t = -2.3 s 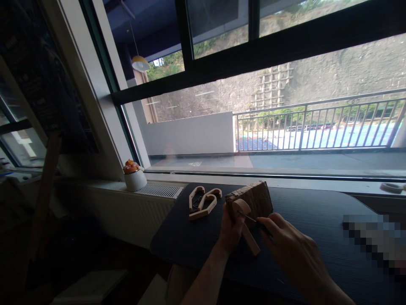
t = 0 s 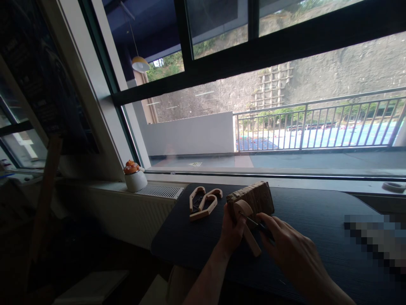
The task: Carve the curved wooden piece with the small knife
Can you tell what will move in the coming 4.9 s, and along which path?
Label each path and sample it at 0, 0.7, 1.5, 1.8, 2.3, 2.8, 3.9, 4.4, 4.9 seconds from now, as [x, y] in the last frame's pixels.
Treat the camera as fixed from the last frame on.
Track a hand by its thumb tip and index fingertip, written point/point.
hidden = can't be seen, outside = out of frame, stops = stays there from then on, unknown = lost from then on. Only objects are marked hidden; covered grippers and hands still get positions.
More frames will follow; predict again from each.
curved wooden hook piece: [246, 229] [246, 228] [246, 228] [246, 228] [246, 229] [246, 229] [240, 234] [236, 232] [238, 228]
brown rectangular block: [256, 202] [256, 201] [256, 202] [256, 202] [257, 201] [256, 201] [265, 227] stops
small black-handled knife tool: [259, 226] [260, 225] [260, 225] [259, 226] [260, 224] [259, 226] [292, 222] stops
left hand: [243, 216]/[238, 204] [243, 216]/[238, 205] [242, 216]/[237, 203] [243, 217]/[238, 204] [242, 216]/[238, 204] [243, 216]/[238, 204] [230, 218]/[229, 214] [236, 218]/[239, 218] [234, 213]/[237, 216]
right hand: [265, 231]/[258, 218] [265, 227]/[261, 225] [264, 227]/[260, 224] [263, 228]/[262, 230] [266, 230]/[259, 223] [263, 229]/[259, 227] [286, 221]/[285, 225] stops

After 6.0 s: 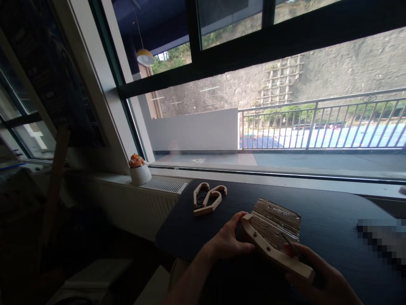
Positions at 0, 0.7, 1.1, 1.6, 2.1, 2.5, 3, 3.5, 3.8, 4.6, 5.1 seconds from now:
curved wooden hook piece: [271, 251] [277, 248] [275, 245] [270, 241] [270, 240] [269, 243] [270, 248] [273, 249] [274, 251] [241, 228] [242, 228]
small black-handled knife tool: [292, 248] [287, 234] [285, 233] [296, 227] [275, 224] [269, 224] [326, 246] [311, 265] [331, 237] [335, 246] [337, 252]
left hand: [255, 253]/[248, 214] [259, 253]/[256, 234] [256, 231]/[254, 226] [255, 245]/[256, 230] [256, 243]/[256, 226] [256, 243]/[255, 223] [252, 240]/[255, 220] [249, 246]/[239, 215] [268, 280]/[233, 231] [241, 245]/[226, 219] [238, 245]/[227, 221]
right hand: [289, 272]/[284, 248] [287, 253]/[280, 247] [282, 248]/[276, 241] [287, 219]/[281, 217] [274, 222]/[270, 221] [270, 222]/[266, 221] [312, 247]/[301, 233] [293, 272]/[284, 243] [315, 235]/[312, 221] [311, 258]/[310, 239] [325, 257]/[319, 243]

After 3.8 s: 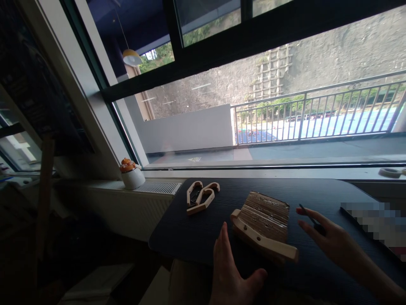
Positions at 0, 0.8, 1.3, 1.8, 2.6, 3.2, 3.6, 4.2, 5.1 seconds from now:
curved wooden hook piece: [261, 241] [232, 222] [232, 222] [232, 223] [232, 223] [231, 221] [231, 220] [231, 216] [232, 204]
brown rectangular block: [265, 222] [263, 222] [263, 223] [263, 223] [263, 222] [263, 222] [264, 223] [262, 224] [255, 238]
small black-handled knife tool: [315, 223] [318, 231] [320, 236] [321, 241] [319, 244] [317, 245] [315, 244] [312, 243] [276, 227]
left hand: [256, 269]/[224, 226] [232, 239]/[218, 215] [229, 239]/[219, 217] [229, 239]/[220, 217] [228, 237]/[220, 218] [227, 239]/[219, 218] [230, 244]/[230, 223] [232, 232]/[233, 223] [221, 216]/[219, 208]
right hand: [300, 222]/[298, 209] [297, 244]/[296, 226] [308, 242]/[304, 229] [309, 242]/[304, 232] [308, 244]/[301, 237] [306, 248]/[301, 238] unknown

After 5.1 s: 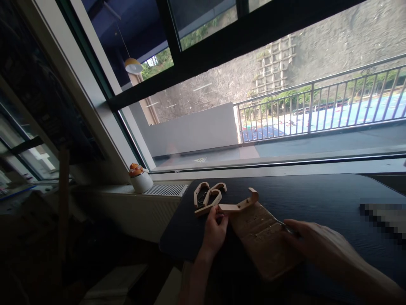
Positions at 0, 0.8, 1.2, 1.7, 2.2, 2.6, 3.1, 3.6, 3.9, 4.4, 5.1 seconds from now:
curved wooden hook piece: [239, 206] [259, 207] [258, 208] [257, 209] [257, 208] [249, 208] [249, 209] [248, 209] [248, 208] [248, 207] [261, 206]
brown rectangular block: [265, 241] [265, 248] [274, 250] [274, 250] [274, 250] [286, 258] [286, 263] [287, 265] [288, 266] [287, 265] [276, 251]
small black-handled knife tool: [287, 228] [279, 184] [274, 186] [265, 195] [264, 194] [277, 197] [270, 195] [271, 193] [271, 193] [270, 192] [279, 183]
left hand: [229, 218]/[226, 210] [261, 211]/[262, 202] [261, 212]/[259, 214] [264, 212]/[261, 213] [262, 212]/[261, 212] [273, 228]/[267, 218] [288, 254]/[283, 230] [288, 253]/[285, 230] [288, 253]/[284, 231] [288, 253]/[284, 231] [264, 208]/[261, 211]
right hand: [282, 227]/[281, 229] [284, 190]/[270, 183] [276, 192]/[263, 185] [273, 191]/[264, 196] [272, 191]/[270, 195] [274, 207]/[270, 201] [264, 201]/[268, 207] [263, 197]/[269, 206] [264, 198]/[266, 205] [264, 199]/[266, 205] [283, 189]/[280, 188]

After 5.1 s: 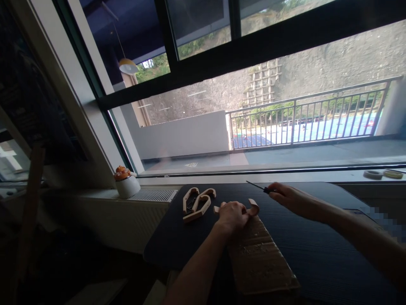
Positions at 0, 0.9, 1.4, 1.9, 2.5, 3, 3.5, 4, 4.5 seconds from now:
small black-handled knife tool: [265, 190] [253, 197] [249, 200] [251, 200] [245, 205] [248, 205] [246, 198] [246, 200] [247, 195]
right hand: [268, 196]/[266, 195] [253, 200]/[251, 199] [252, 200]/[250, 202] [256, 199]/[252, 200] [250, 205]/[246, 201] [249, 199]/[248, 196] [248, 194]/[243, 194] [241, 192]/[244, 194] [248, 191]/[245, 190]

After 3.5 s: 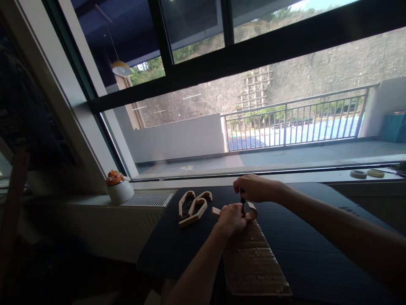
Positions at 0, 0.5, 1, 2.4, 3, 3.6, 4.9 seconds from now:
right hand: [244, 195]/[239, 196] [237, 193]/[239, 196] [243, 192]/[240, 192] [236, 191]/[240, 193] [243, 193]/[241, 195] [238, 191]/[239, 194] [241, 191]/[243, 194]

